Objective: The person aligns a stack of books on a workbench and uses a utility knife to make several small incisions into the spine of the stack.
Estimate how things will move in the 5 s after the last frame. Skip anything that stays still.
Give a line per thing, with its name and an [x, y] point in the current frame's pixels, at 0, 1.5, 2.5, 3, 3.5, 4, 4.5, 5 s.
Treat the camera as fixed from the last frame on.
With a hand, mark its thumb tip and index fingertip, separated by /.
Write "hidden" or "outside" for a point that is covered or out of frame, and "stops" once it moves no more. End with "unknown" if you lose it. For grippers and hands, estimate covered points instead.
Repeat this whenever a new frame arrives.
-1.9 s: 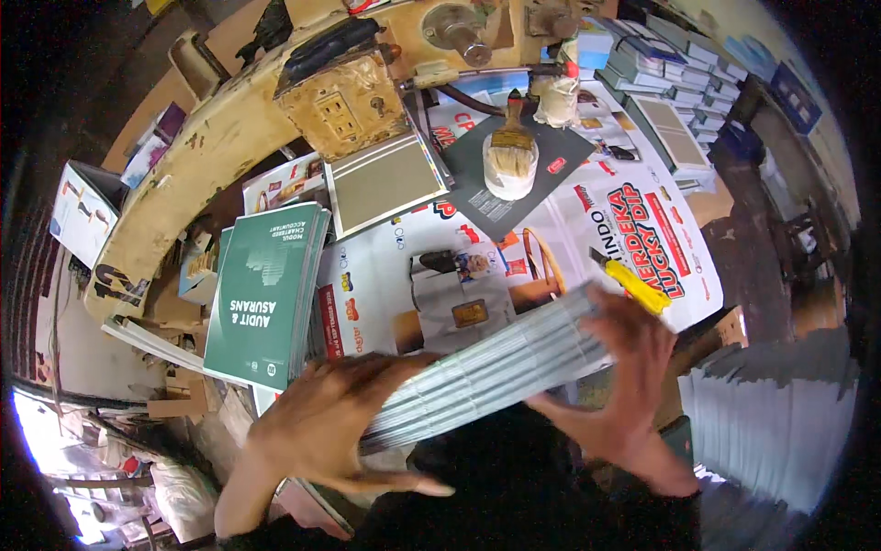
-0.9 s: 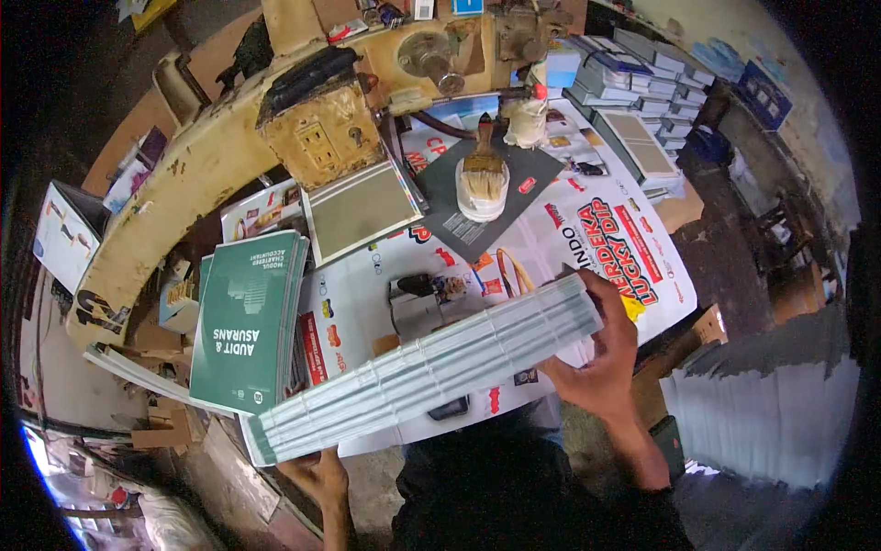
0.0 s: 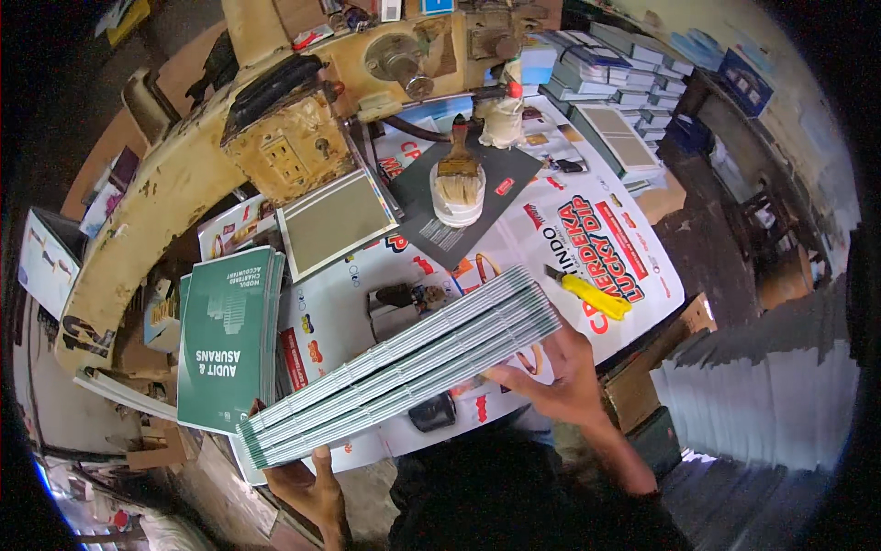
stack of green-covered books: [406, 369] [395, 371] [402, 382] [389, 389] [383, 417] [382, 400] [375, 402] [380, 425]
yellow utility knife: [592, 295] [592, 295] [565, 206] [567, 195] stops
dark gray sheet with red logo: hidden hidden hidden hidden hidden [520, 175] [606, 301] [596, 370]
left hand: [319, 440]/[259, 418] [324, 441]/[262, 421] [357, 443]/[284, 415] [344, 447]/[289, 422] [332, 483]/[269, 448] [322, 475]/[273, 449] [307, 477]/[256, 459] [309, 460]/[259, 424]
right hand: [492, 373]/[517, 282] [530, 434]/[573, 322] [583, 212]/[579, 199] [448, 268]/[433, 256] [393, 232]/[363, 213] [658, 257]/[663, 232] [669, 302]/[679, 288] [423, 456]/[366, 371]

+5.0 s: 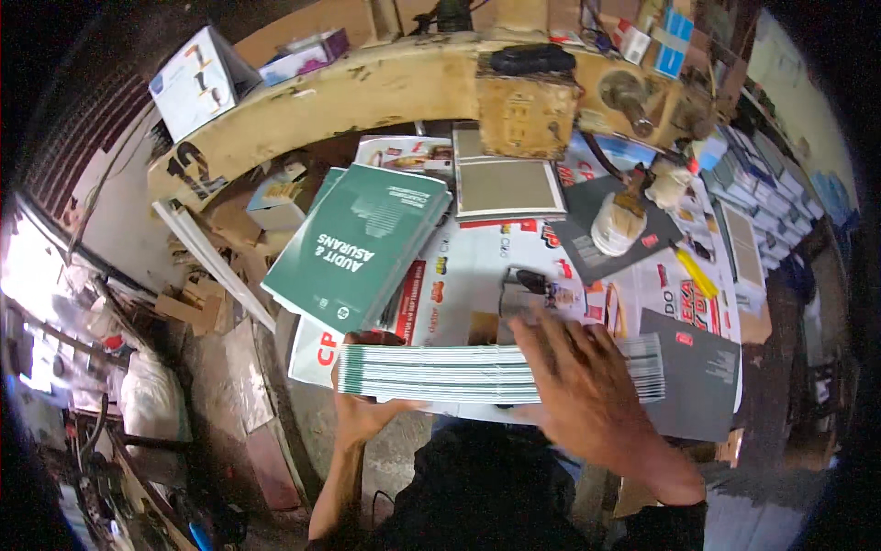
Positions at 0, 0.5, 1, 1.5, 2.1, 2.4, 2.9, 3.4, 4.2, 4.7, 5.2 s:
stack of green-covered books: [496, 375] [533, 324] [545, 306] [544, 308] [549, 307] [564, 305] [554, 308] [545, 379] [547, 356] [554, 323] [542, 347]
small bundle of green books: [355, 245] [356, 241] [344, 223] [326, 236] [459, 441] [551, 368] hidden hidden hidden hidden hidden
small bundle of green books: hidden hidden [368, 259] [368, 259] [368, 259] [368, 259] [351, 245] [392, 227] hidden hidden hidden
left hand: [397, 379]/[360, 325] [406, 271]/[363, 233] [384, 244]/[358, 212] [338, 247]/[331, 229] [372, 431]/[409, 406] [545, 397]/[586, 369] [393, 268]/[372, 239] [359, 215]/[358, 201] [432, 379]/[434, 297] [444, 339]/[402, 298] [412, 373]/[375, 329]
right hand: [520, 417]/[529, 318] [561, 367]/[589, 305] [576, 353]/[609, 285] [572, 354]/[603, 285] [579, 348]/[600, 291] [598, 342]/[600, 281] [560, 355]/[610, 284] [567, 413]/[583, 347] [584, 392]/[629, 309] [606, 369]/[652, 311] [610, 392]/[657, 325]

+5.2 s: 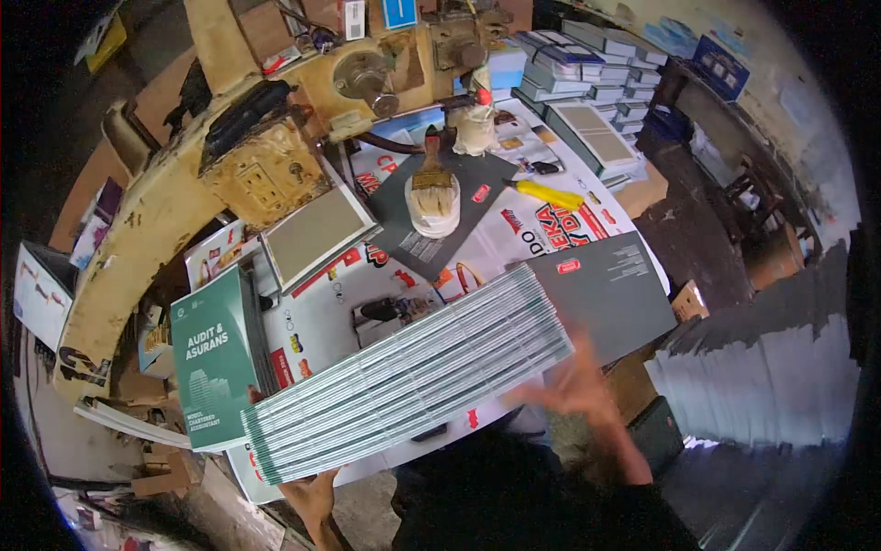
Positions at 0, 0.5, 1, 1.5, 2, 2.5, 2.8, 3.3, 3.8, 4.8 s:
stack of green-covered books: [416, 375] [414, 375] [417, 380] [406, 390] [420, 385] [421, 390] [413, 395] [429, 392] [423, 400] [418, 410]
left hand: [328, 454]/[279, 431] [334, 456]/[281, 430] [335, 460]/[293, 445] [358, 441]/[318, 427] [355, 456]/[320, 440] [357, 459]/[330, 444] [374, 463]/[314, 438] [355, 475]/[310, 456] [347, 479]/[302, 463] [392, 478]/[338, 448]
right hand: [501, 386]/[520, 288] [497, 395]/[507, 303] [548, 407]/[561, 375] [422, 460]/[393, 431] [357, 509]/[327, 500] [536, 412]/[546, 359] [524, 427]/[507, 370] [337, 528]/[296, 480] [494, 485]/[492, 388] [399, 492]/[371, 401]

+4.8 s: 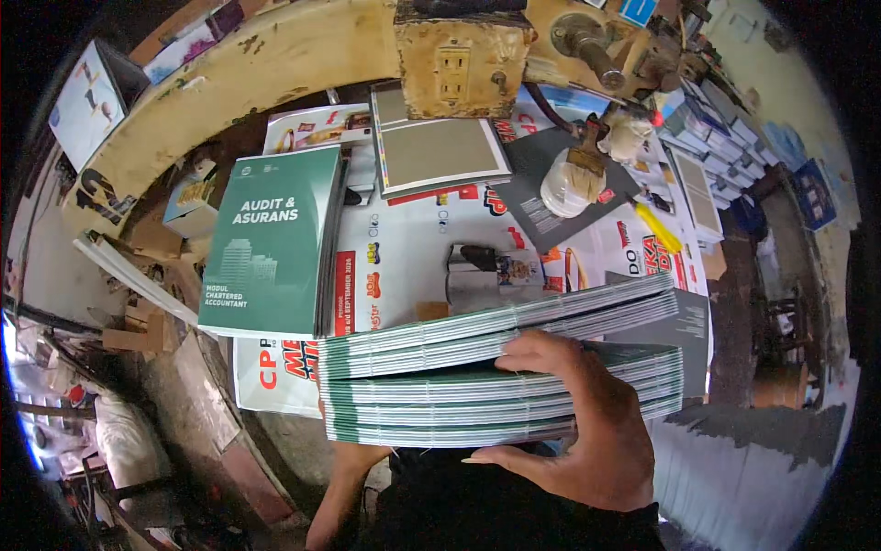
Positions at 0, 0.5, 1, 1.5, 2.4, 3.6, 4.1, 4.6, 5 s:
stack of green-covered books: [496, 375] [506, 367] [512, 361] [497, 372] [489, 373] [513, 347] [488, 345] [513, 341] [498, 340]
left hand: [410, 430]/[365, 380] [423, 407]/[373, 354] [384, 402]/[386, 381] [421, 422]/[365, 363] [429, 405]/[372, 340] [419, 406]/[349, 357] [394, 394]/[346, 351] [389, 383]/[356, 352] [409, 394]/[369, 339]
right hand: [485, 461]/[514, 354] [424, 456]/[408, 374] [398, 494]/[360, 430] [523, 347]/[529, 327] [401, 351]/[388, 333] [609, 387]/[648, 297] [605, 368]/[647, 307] [465, 395]/[464, 365] [506, 389]/[516, 274]

